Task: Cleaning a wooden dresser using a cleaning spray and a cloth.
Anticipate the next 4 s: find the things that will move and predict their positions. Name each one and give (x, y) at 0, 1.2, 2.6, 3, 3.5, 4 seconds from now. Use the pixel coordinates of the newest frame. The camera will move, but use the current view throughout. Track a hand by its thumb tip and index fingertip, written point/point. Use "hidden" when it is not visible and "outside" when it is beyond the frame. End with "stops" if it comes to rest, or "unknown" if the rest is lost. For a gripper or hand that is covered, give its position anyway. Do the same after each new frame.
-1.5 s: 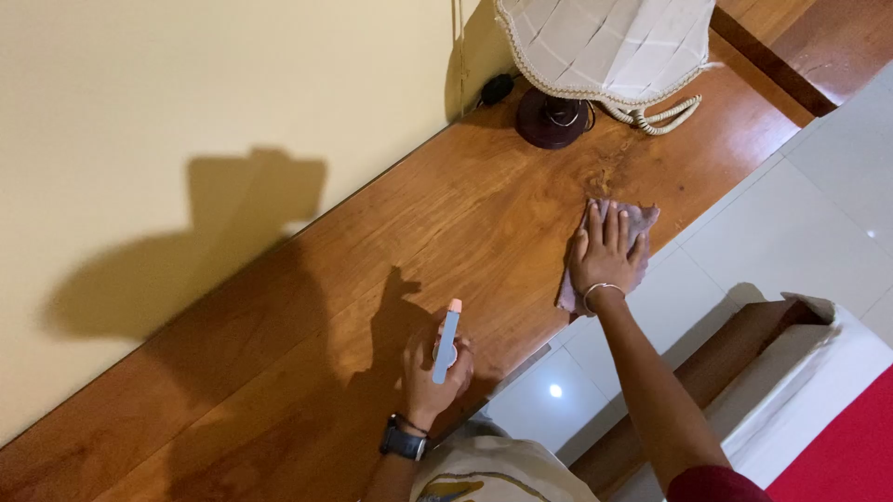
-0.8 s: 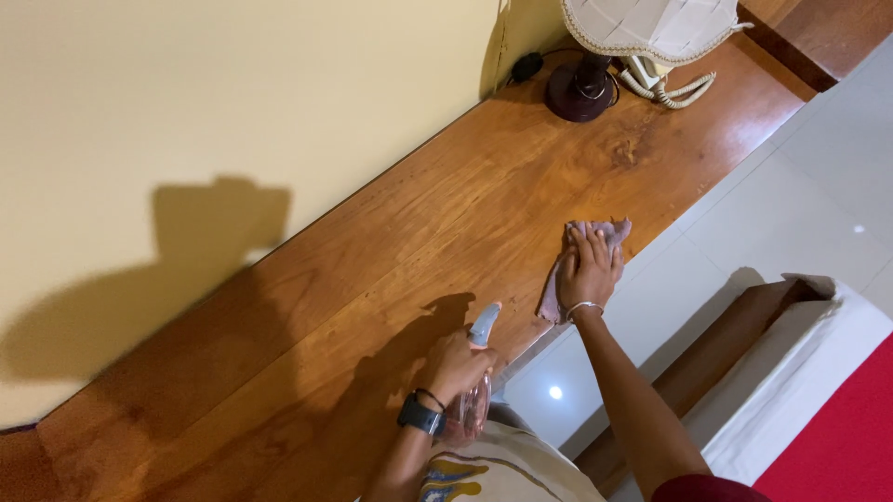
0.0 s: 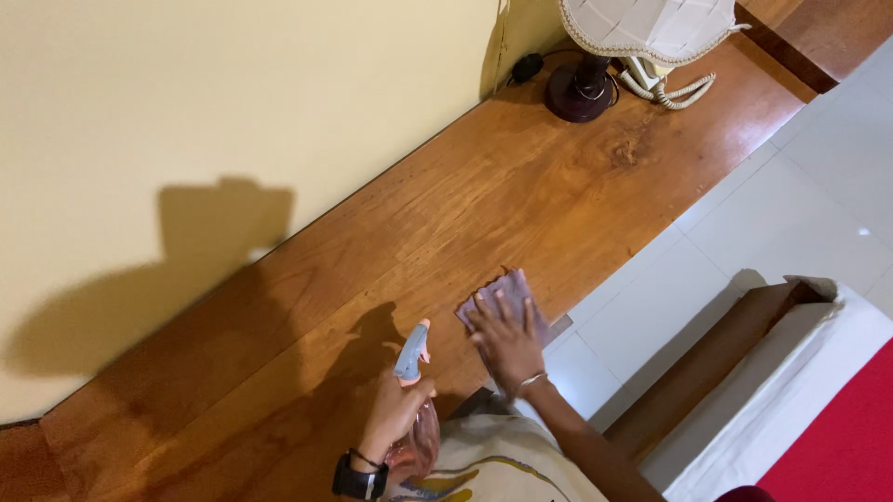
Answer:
purple cleaning cloth: (504, 323) (536, 289) (446, 319) (402, 348) outside (348, 394)
pink spray bottle with grey head: (413, 402) (363, 413) outside outside outside outside
left hand: (428, 389)/(430, 330) (377, 403)/(370, 345) (233, 496)/(209, 454) outside/(173, 494) outside outside
right hand: (468, 342)/(471, 310) (501, 283)/(507, 252) (409, 304)/(419, 273) (360, 334)/(377, 299) outside (311, 400)/(300, 367)

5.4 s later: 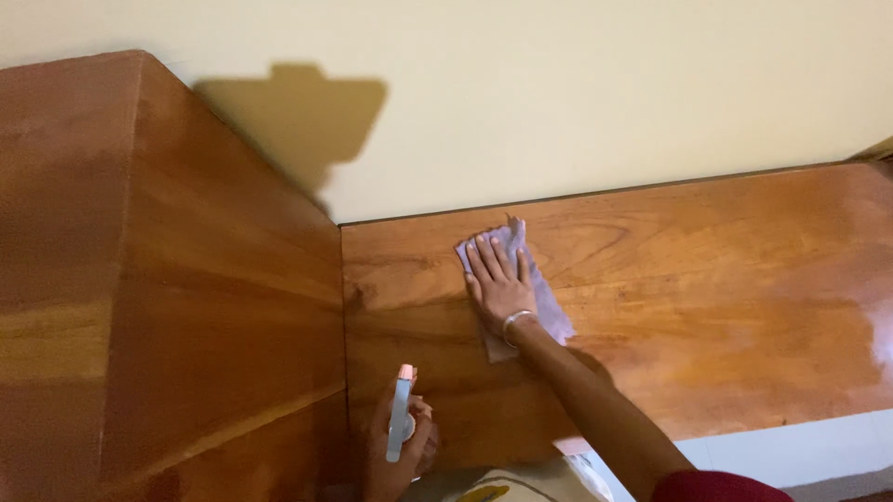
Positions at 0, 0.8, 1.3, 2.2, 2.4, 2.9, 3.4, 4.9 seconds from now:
purple cleaning cloth: (511, 289) (419, 396) (546, 370) (550, 284) (588, 260) (753, 239) (805, 277) (859, 292)
pink spray bottle with grey head: (409, 428) (364, 446) (440, 388) (526, 360) (550, 356) (626, 339) (646, 320) (739, 340)
left hand: (425, 421)/(409, 379) (387, 434)/(358, 387) (459, 382)/(453, 346) (541, 347)/(517, 316) (567, 344)/(540, 311) (639, 329)/(620, 300) (661, 320)/(653, 293) (747, 322)/(739, 296)
right hand: (468, 279)/(471, 247) (394, 440)/(372, 407) (501, 376)/(491, 343) (509, 294)/(496, 265) (548, 263)/(533, 236) (711, 217)/(714, 189) (765, 249)/(776, 221) (819, 270)/(817, 239)

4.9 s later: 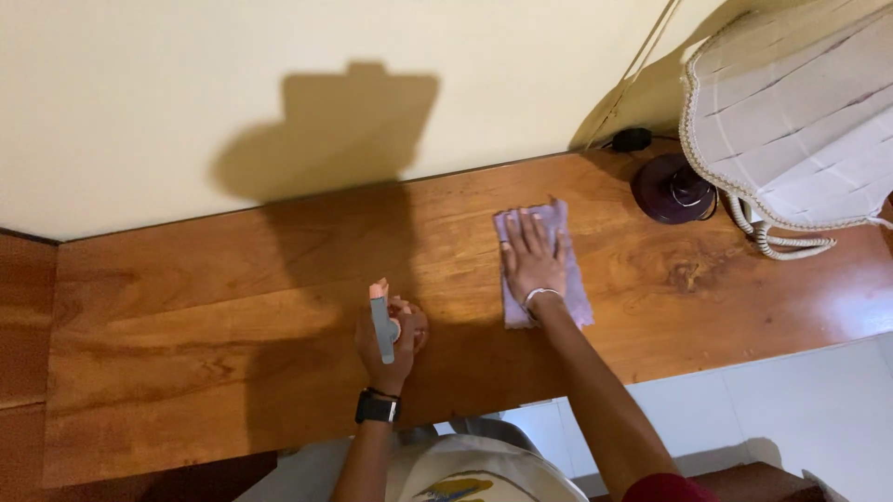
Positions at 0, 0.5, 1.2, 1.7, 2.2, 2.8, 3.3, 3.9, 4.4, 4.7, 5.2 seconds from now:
purple cleaning cloth: (540, 265) (545, 335) (523, 273) (492, 329) (496, 260) (500, 355) (554, 318) (423, 340) (454, 361) (508, 324) (531, 275)
pink spray bottle with grey head: (395, 326) (390, 324) (382, 327) (383, 331) (383, 318) (392, 332) (359, 355) (246, 380) (243, 373) (239, 380) (234, 360)
left hand: (407, 308)/(390, 283) (403, 306)/(382, 282) (394, 312)/(374, 287) (395, 316)/(377, 284) (397, 305)/(379, 276) (411, 321)/(392, 289) (377, 345)/(363, 324) (263, 363)/(235, 338) (261, 357)/(248, 341) (255, 364)/(230, 338) (252, 342)/(229, 317)
right hand: (504, 248)/(507, 220) (508, 311)/(516, 279) (485, 254)/(492, 225) (449, 325)/(442, 291) (455, 254)/(459, 221) (455, 363)/(444, 326) (518, 290)/(537, 260) (385, 321)/(397, 288) (413, 359)/(416, 323) (475, 299)/(490, 272) (506, 243)/(524, 221)

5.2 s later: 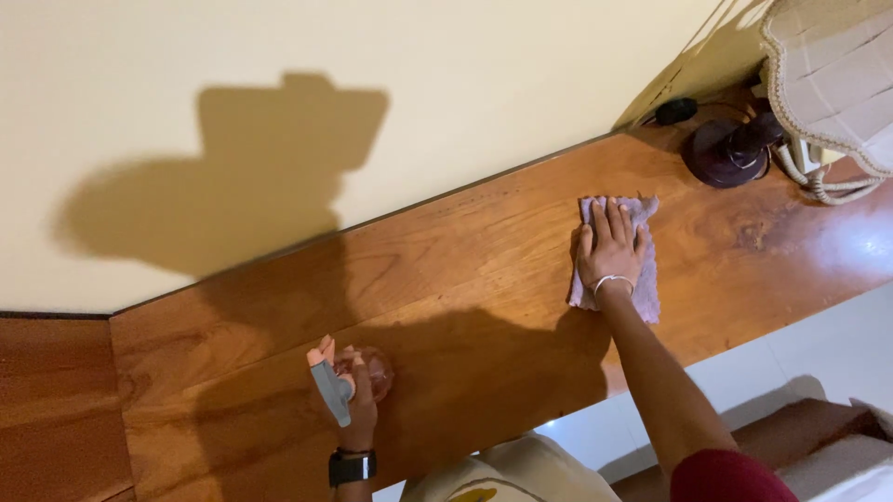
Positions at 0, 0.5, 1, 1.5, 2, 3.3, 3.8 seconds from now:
purple cleaning cloth: (615, 258) (550, 309) (339, 335) (297, 335) (437, 311) (505, 368) (525, 355)
pink spray bottle with grey head: (345, 382) (357, 378) (229, 417) (166, 445) (171, 447) (206, 425) (248, 421)
left hand: (359, 362)/(330, 340) (373, 361)/(361, 343) (250, 395)/(239, 380) (189, 426)/(172, 404) (194, 424)/(185, 411) (229, 405)/(199, 379) (270, 401)/(249, 371)
right hand: (586, 229)/(599, 205) (521, 277)/(544, 249) (292, 322)/(312, 285) (253, 338)/(259, 315) (411, 283)/(434, 255) (481, 337)/(505, 308) (502, 320)/(530, 294)

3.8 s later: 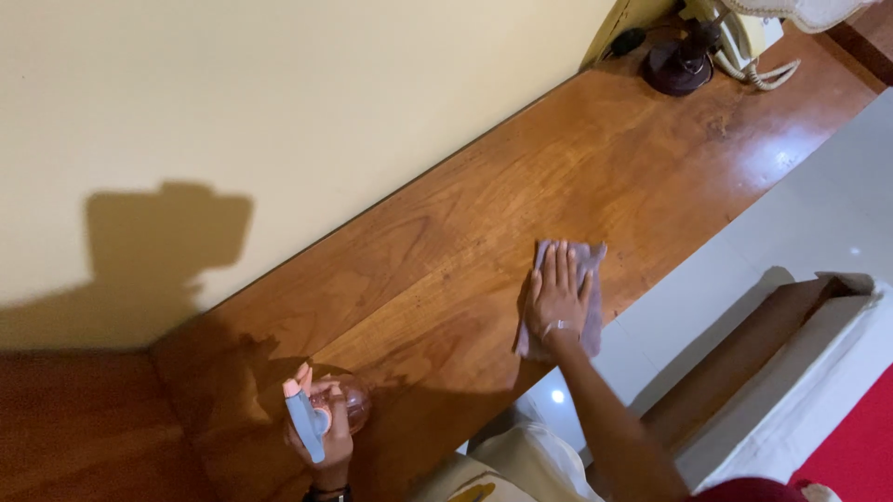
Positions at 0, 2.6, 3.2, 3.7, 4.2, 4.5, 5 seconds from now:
purple cleaning cloth: (562, 300) (606, 164) (484, 207) (367, 270) (301, 319) (263, 343) (306, 413)
pink spray bottle with grey head: (321, 414) (355, 371) (327, 443) (316, 495) outside outside outside
left hand: (337, 391)/(310, 367) (362, 352)/(328, 339) (312, 417)/(300, 403) (320, 471)/(289, 458) outside outside outside
right hand: (534, 272)/(554, 244) (577, 135)/(592, 110) (440, 191)/(450, 163) (313, 271)/(320, 235) (239, 332)/(223, 300) (193, 365)/(177, 333) (252, 459)/(222, 432)

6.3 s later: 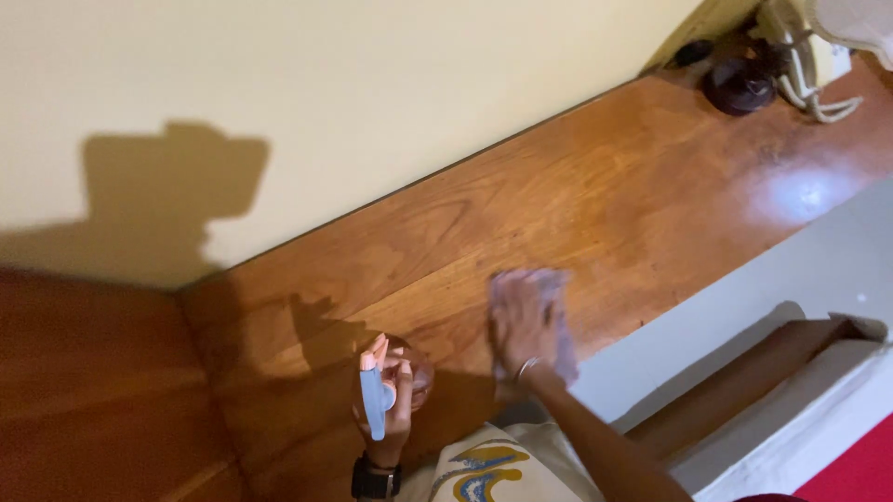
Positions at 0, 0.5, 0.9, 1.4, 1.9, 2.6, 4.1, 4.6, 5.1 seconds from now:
purple cleaning cloth: (530, 332) (548, 313) (609, 257) (624, 245) (624, 302) (708, 241) (769, 202) (820, 207) (793, 184)
pink spray bottle with grey head: (388, 390) (431, 371) (494, 341) (537, 340) (566, 317) (602, 299) (597, 298) (597, 295) (582, 307)
left hand: (406, 371)/(385, 340) (450, 353)/(429, 322) (510, 327)/(494, 296) (546, 323)/(528, 295) (579, 302)/(565, 274) (612, 280)/(583, 260) (608, 282)/(577, 260) (605, 278)/(575, 254) (589, 287)/(556, 269)
right hand: (494, 315)/(503, 281) (508, 304)/(510, 270) (583, 227)/(589, 203) (588, 228)/(595, 198) (601, 288)/(601, 270) (796, 176)/(795, 156) (717, 214)/(716, 179) (772, 203)/(797, 173) (751, 178)/(757, 147)

